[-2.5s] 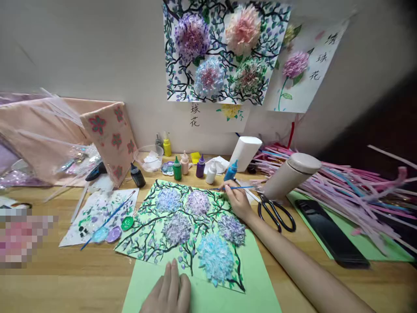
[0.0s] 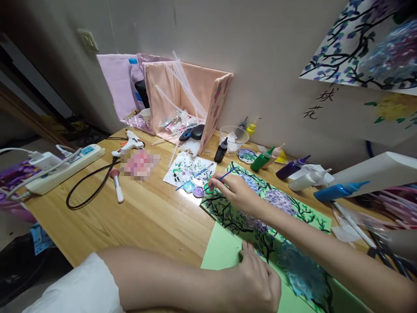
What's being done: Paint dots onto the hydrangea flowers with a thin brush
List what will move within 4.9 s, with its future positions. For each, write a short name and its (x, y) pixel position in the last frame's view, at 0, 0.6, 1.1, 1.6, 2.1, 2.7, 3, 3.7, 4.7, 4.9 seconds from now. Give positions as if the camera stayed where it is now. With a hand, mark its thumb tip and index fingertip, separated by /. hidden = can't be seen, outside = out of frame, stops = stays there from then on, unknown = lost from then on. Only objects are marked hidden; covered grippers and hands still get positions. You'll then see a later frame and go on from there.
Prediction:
thin blue paintbrush: (219, 179) (358, 173) (327, 182) (322, 183) (326, 182) (366, 185) (306, 190) (233, 178) (328, 193) (327, 193)
right hand: (212, 180)/(211, 190) (338, 167)/(316, 173) (314, 179)/(305, 186) (311, 180)/(304, 187) (314, 180)/(306, 186) (344, 181)/(327, 185) (286, 189)/(268, 190) (222, 179)/(218, 188) (320, 190)/(310, 191) (321, 191)/(313, 192)

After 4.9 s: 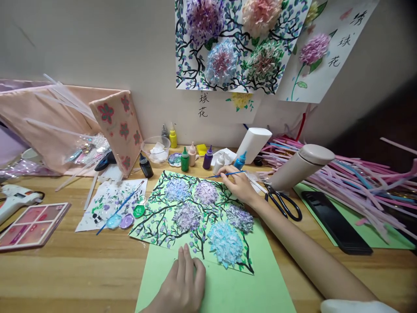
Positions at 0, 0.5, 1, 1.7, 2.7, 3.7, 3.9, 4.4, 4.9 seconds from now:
thin blue paintbrush: (225, 175) (227, 174) (231, 177) (131, 221) (258, 190) (257, 190) (257, 189) (258, 188) (255, 188)
right hand: (222, 175)/(218, 178) (222, 175)/(219, 178) (219, 176)/(211, 179) (118, 228)/(120, 234) (246, 185)/(237, 190) stops

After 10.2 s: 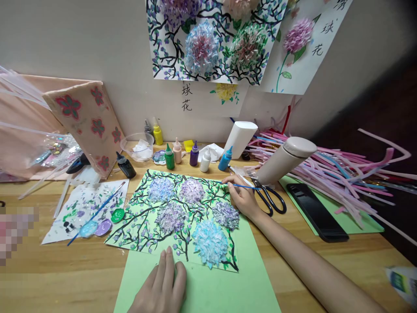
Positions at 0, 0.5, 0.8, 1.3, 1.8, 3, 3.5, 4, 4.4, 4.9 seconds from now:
thin blue paintbrush: (242, 186) (239, 186) (241, 184) (242, 185) (235, 198) (210, 167) (244, 181) (238, 185) (247, 182) (230, 179)
right hand: (229, 182)/(223, 185) (228, 184)/(222, 185) (229, 182)/(222, 183) (229, 181)/(221, 183) (222, 196)/(210, 206) (193, 173)/(192, 173) (231, 179)/(224, 178) (227, 183)/(216, 184) (235, 180)/(224, 180) (228, 177)/(218, 177)

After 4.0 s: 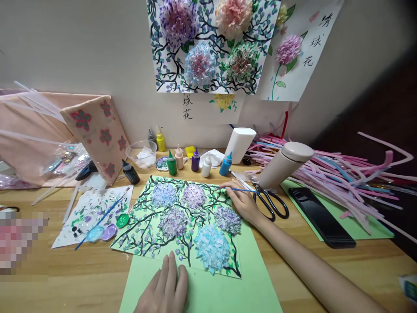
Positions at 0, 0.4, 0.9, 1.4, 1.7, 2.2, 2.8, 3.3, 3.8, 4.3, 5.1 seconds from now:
thin blue paintbrush: (238, 190) (247, 186) (230, 184) (228, 183) (230, 185) (231, 185) (237, 186) (198, 207) (113, 214) (206, 176) (241, 184)
right hand: (227, 188)/(218, 190) (235, 185)/(225, 185) (228, 182)/(218, 183) (224, 182)/(216, 183) (224, 183)/(215, 184) (224, 183)/(214, 186) (228, 183)/(218, 184) (183, 208)/(172, 214) (101, 224)/(106, 235) (194, 177)/(188, 180) (235, 180)/(230, 183)

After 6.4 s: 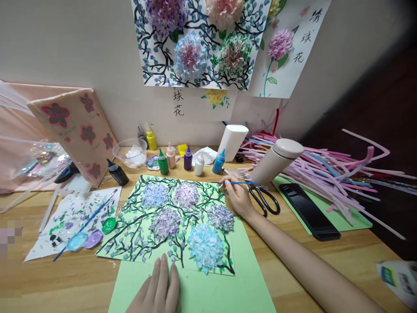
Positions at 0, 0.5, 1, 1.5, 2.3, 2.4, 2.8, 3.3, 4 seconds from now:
thin blue paintbrush: (237, 183) (236, 183) (236, 183) (236, 185) (233, 185) (235, 186) (249, 191) (101, 231) (172, 189)
right hand: (226, 181)/(219, 183) (225, 181)/(219, 184) (225, 181)/(219, 185) (225, 183)/(219, 186) (223, 184)/(217, 187) (224, 184)/(218, 187) (234, 186)/(226, 186) (86, 246)/(80, 253) (157, 194)/(152, 197)

